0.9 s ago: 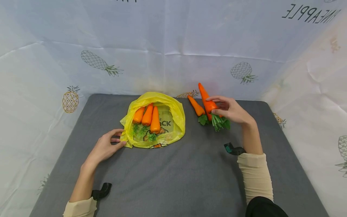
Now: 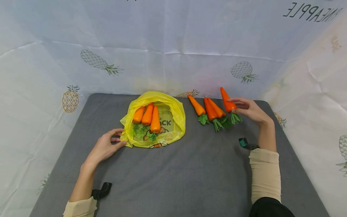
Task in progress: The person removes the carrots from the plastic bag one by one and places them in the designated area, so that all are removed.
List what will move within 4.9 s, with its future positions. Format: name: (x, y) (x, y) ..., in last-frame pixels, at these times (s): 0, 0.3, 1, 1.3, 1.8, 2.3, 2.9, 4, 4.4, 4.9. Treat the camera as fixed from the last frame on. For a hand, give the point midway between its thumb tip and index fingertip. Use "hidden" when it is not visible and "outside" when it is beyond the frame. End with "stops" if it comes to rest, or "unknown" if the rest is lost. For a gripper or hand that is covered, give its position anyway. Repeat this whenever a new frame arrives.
red-orange toy carrot with dark leaves: (229, 104) (230, 106) (227, 110) stops
right hand: (231, 106) (233, 108) (230, 114) (229, 114) (231, 114) (233, 112) (227, 107) (198, 108) (186, 109) (172, 112)

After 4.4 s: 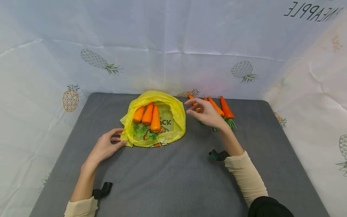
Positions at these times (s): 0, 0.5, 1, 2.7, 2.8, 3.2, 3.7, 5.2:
orange toy carrot with round leafy top: (156, 121) (156, 121) (156, 121) (158, 122) (158, 122) (160, 123) (164, 122) (207, 103)
right hand: (186, 109) (173, 112) (161, 117) (152, 129) (153, 129) (155, 129) (160, 129) (206, 108)

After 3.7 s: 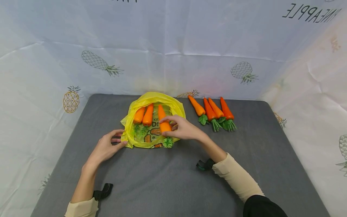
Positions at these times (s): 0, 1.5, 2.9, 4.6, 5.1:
orange toy carrot with round leafy top: (164, 123) (207, 103) (236, 108) (234, 111) (234, 111)
right hand: (160, 130) (206, 109) (238, 108) (241, 109) (235, 105)

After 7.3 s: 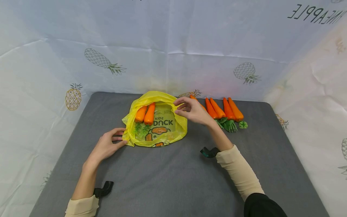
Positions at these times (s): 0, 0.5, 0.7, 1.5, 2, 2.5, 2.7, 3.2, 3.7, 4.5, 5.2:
orange toy carrot with feathery leaves: (150, 116) (150, 116) (150, 116) (149, 116) (151, 118) (157, 118) (158, 117) (163, 119) (180, 115) (196, 122) (198, 128)
right hand: (174, 108) (164, 109) (160, 110) (146, 117) (145, 121) (151, 122) (153, 121) (160, 124) (177, 120) (193, 125) (196, 133)

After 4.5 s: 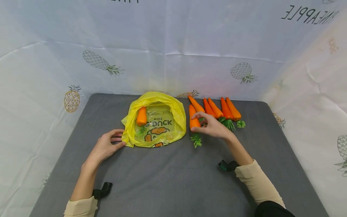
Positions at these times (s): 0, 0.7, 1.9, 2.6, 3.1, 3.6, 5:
orange toy carrot with feathery leaves: (194, 121) (196, 127) stops
right hand: (192, 125) (194, 133) (193, 137) (196, 131) (192, 125) (182, 122) (144, 117)

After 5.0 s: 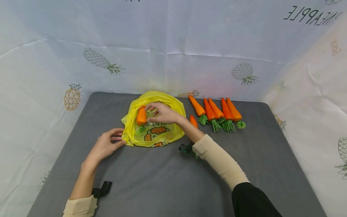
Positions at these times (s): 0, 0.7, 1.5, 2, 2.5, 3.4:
orange toy carrot with feathery leaves: (142, 116) (142, 116) (149, 117) (157, 119) (178, 117) hidden
right hand: (144, 116) (136, 120) (144, 121) (153, 125) (176, 125) unknown

